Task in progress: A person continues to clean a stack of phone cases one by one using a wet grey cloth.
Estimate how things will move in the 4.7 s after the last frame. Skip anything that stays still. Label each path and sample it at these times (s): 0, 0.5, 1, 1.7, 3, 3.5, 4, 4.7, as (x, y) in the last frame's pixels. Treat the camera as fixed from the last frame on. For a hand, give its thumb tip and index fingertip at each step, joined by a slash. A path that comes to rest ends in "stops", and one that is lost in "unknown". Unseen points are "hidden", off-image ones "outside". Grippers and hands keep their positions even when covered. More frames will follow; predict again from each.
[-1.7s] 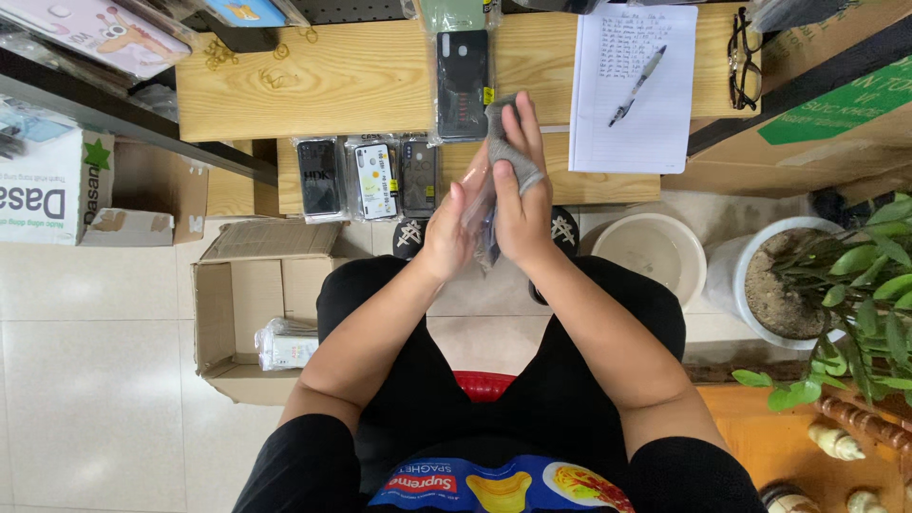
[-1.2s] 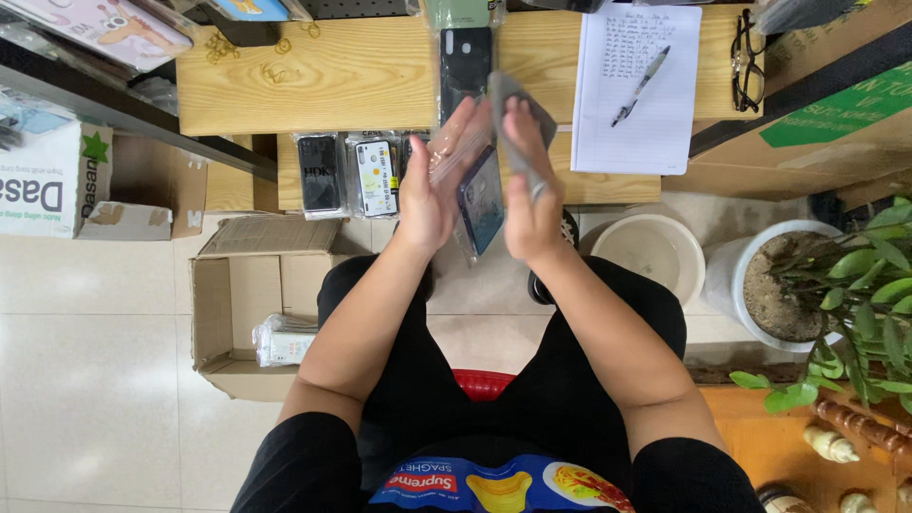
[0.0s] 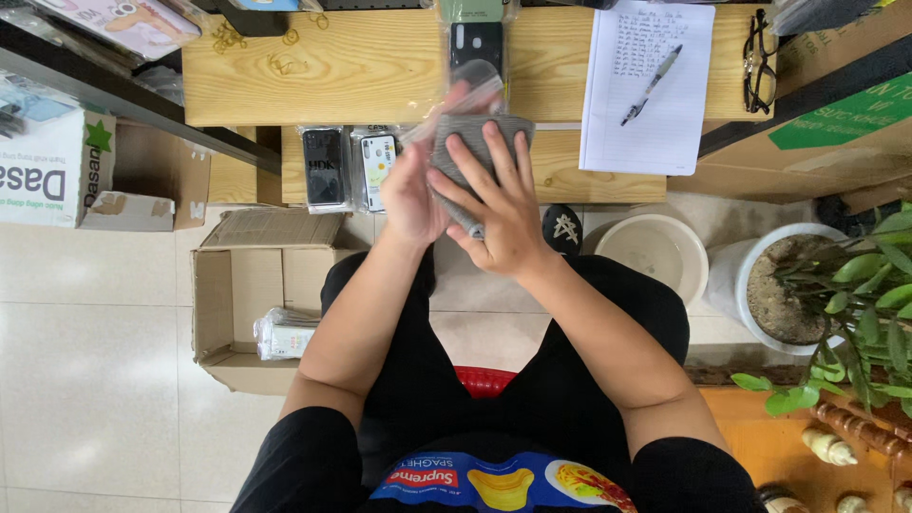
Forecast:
blue phone case in clear zip bag: (459, 150) (437, 146) (402, 130) (467, 170) (444, 131) (397, 104) (489, 118) (440, 96)
grey cleaning cloth: (482, 164) (458, 193) (518, 191) (497, 141) (468, 174) (493, 194) (585, 126) (534, 163)
left hand: (415, 149)/(470, 95) (343, 103)/(377, 53) (292, 102)/(309, 47) (412, 142)/(446, 87) (339, 103)/(358, 45) (269, 104)/(262, 47) (485, 161)/(480, 156) (443, 135)/(435, 156)
right hand: (451, 237)/(430, 180) (446, 252)/(422, 222) (548, 168)/(516, 162) (483, 181)/(492, 128) (453, 234)/(431, 194) (518, 169)/(525, 209) (583, 117)/(575, 109) (549, 162)/(538, 150)

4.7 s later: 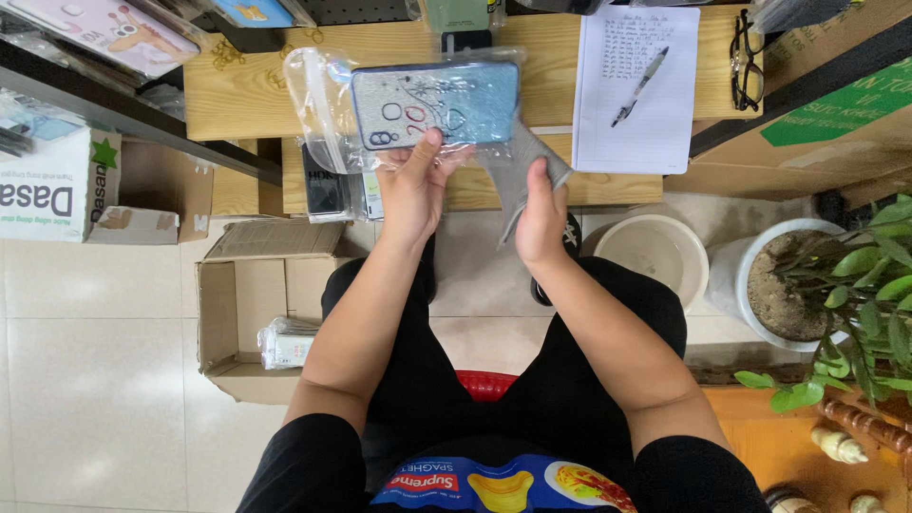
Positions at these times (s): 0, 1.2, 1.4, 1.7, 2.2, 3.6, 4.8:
blue phone case in clear zip bag: (430, 105) (464, 119) (423, 142) (463, 136) (511, 199) (476, 163) (515, 200)
grey cleaning cloth: (524, 168) (543, 165) (464, 196) (469, 183) (560, 114) (548, 138) (554, 138)
left hand: (435, 143)/(428, 164) (462, 142)/(422, 121) (395, 139)/(434, 108) (418, 160)/(488, 146) (511, 227)/(530, 177) (460, 178)/(489, 139) (518, 220)/(525, 148)
right hand: (539, 166)/(529, 155) (519, 177)/(525, 159) (451, 250)/(434, 227) (436, 262)/(416, 204) (558, 163)/(541, 105) (579, 145)/(560, 116) (574, 159)/(557, 98)

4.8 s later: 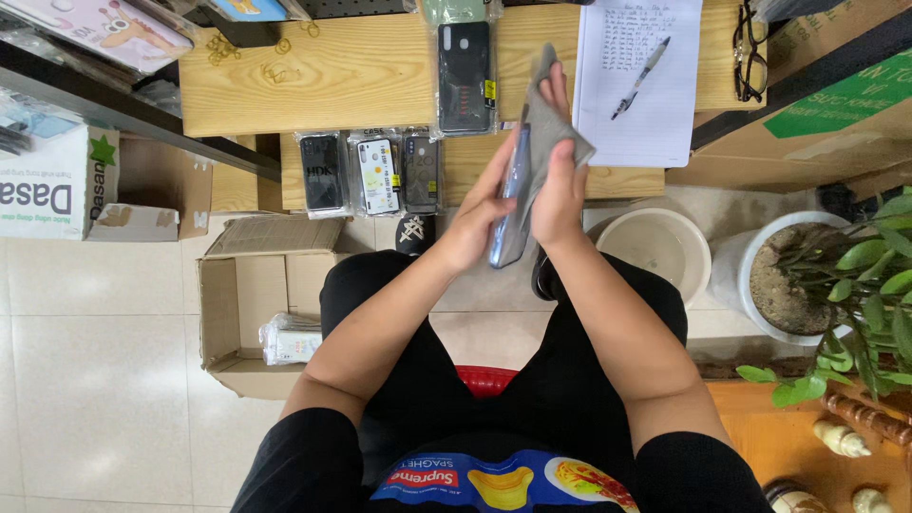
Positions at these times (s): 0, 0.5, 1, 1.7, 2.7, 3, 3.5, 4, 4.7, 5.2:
blue phone case in clear zip bag: (510, 192) (488, 206) (484, 199) (481, 202) (481, 193) (473, 177) (455, 129) (412, 100) (425, 107) (490, 123)
grey cleaning cloth: (549, 128) (518, 124) (515, 139) (505, 143) (515, 121) (502, 134) (466, 158) (444, 180) (539, 134) (502, 136)
left hand: (514, 212)/(521, 139) (481, 200)/(479, 121) (497, 190)/(501, 153) (488, 190)/(493, 137) (462, 160)/(484, 122) (447, 145)/(470, 105) (401, 131)/(444, 104) (388, 133)/(394, 85) (407, 145)/(406, 83) (446, 178)/(472, 126)
right hand: (569, 150)/(553, 87) (501, 190)/(492, 118) (482, 214)/(459, 149) (475, 208)/(454, 156) (473, 192)/(472, 127) (461, 208)/(461, 149) (438, 224)/(422, 169) (420, 255)/(398, 209) (582, 149)/(566, 127) (458, 225)/(445, 148)

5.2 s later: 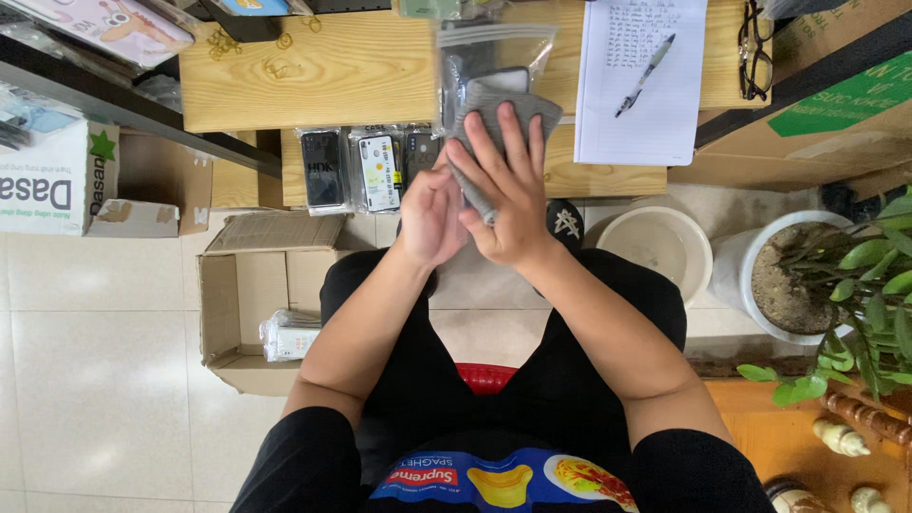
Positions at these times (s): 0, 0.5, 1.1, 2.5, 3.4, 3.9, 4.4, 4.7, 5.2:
blue phone case in clear zip bag: (493, 121) (405, 92) (399, 85) (372, 94) (403, 110) (369, 95) (380, 96) (364, 90) (421, 85)
grey cleaning cloth: (506, 135) (450, 192) (505, 181) (485, 185) (502, 160) (485, 180) (477, 159) (494, 175) (468, 151)
left hand: (449, 177)/(475, 125) (388, 147)/(387, 98) (388, 125)/(391, 84) (415, 134)/(403, 124) (443, 142)/(437, 131) (415, 129)/(402, 113) (414, 137)/(406, 121) (399, 121)/(385, 98) (430, 131)/(427, 100)
right hand: (461, 224)/(449, 147) (430, 275)/(405, 220) (553, 159)/(535, 161) (509, 155)/(487, 162) (508, 174)/(498, 134) (511, 165)/(502, 183) (471, 205)/(463, 165) (524, 159)/(508, 173) (455, 214)/(448, 160)

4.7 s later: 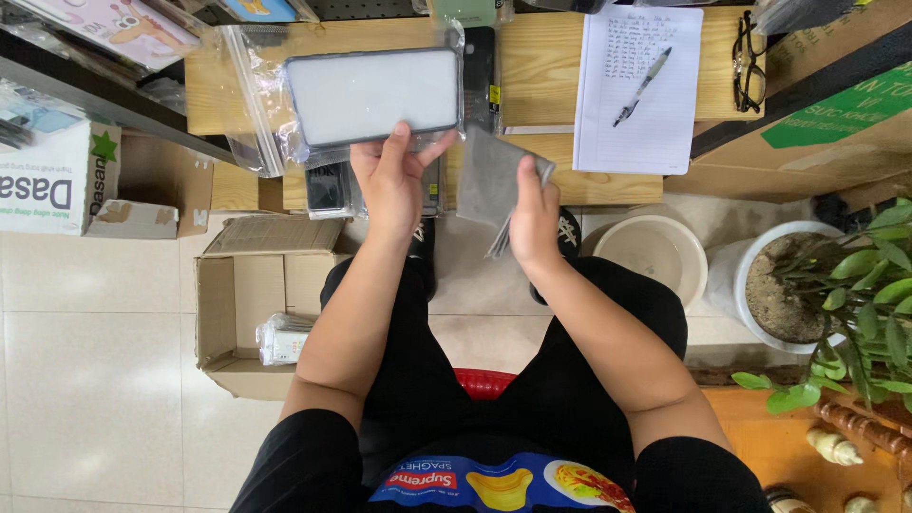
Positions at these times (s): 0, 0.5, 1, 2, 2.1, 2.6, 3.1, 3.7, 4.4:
blue phone case in clear zip bag: (370, 97) (426, 93) (446, 112) (482, 118) (496, 128) (504, 174) (487, 200) (480, 200) (490, 239)
grey cleaning cloth: (496, 182) (472, 158) (466, 174) (498, 166) (504, 151) (512, 160) (519, 158) (535, 164) (496, 159)
left hand: (404, 128)/(391, 105) (434, 138)/(431, 108) (420, 138)/(444, 116) (411, 138)/(470, 106) (422, 142)/(488, 117) (428, 156)/(496, 130) (473, 228)/(506, 187) (487, 198)/(487, 135) (477, 215)/(484, 118)
right hand: (525, 167)/(509, 181) (457, 219)/(452, 166) (452, 237)/(435, 182) (447, 228)/(439, 170) (457, 217)/(451, 155) (474, 233)/(458, 164) (485, 233)/(467, 163) (531, 156)/(527, 121) (482, 227)/(457, 178)

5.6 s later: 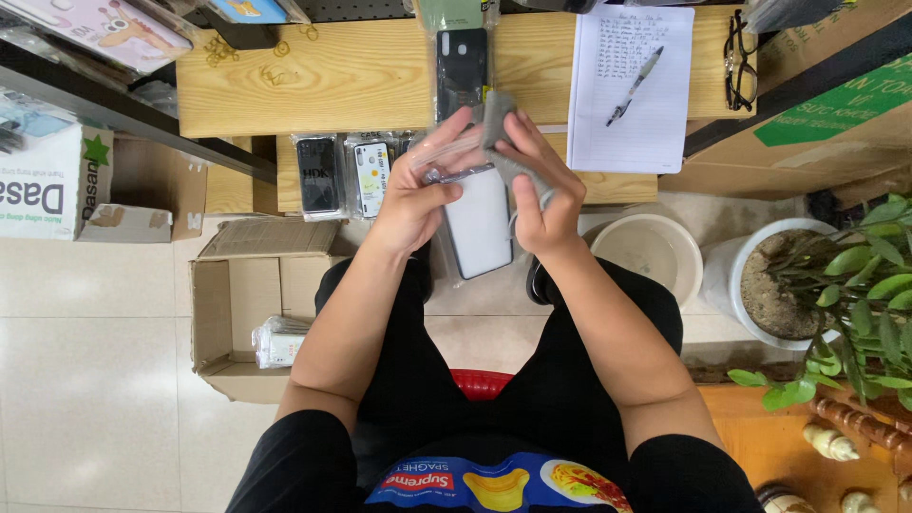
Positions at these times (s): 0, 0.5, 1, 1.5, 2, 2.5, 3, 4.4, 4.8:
blue phone case in clear zip bag: (476, 218) (474, 213) (490, 231) (482, 239) (470, 243) (467, 237) (459, 220) (476, 229) (473, 242)
grey cleaning cloth: (510, 143) (476, 173) (521, 155) (486, 157) (487, 169) (496, 154) (529, 166) (536, 152) (490, 153)
left hand: (466, 203)/(463, 123) (483, 195)/(471, 112) (485, 215)/(502, 137) (473, 200)/(475, 125) (477, 221)/(491, 169) (469, 211)/(479, 136) (461, 201)/(460, 115) (468, 212)/(482, 122) (470, 208)/(485, 154)
right hand: (520, 178)/(497, 148) (480, 221)/(455, 169) (522, 149)/(520, 114) (463, 221)/(444, 173) (461, 236)/(438, 189) (497, 198)/(478, 164) (545, 150)/(529, 182) (540, 140)/(532, 135) (468, 208)/(448, 166)

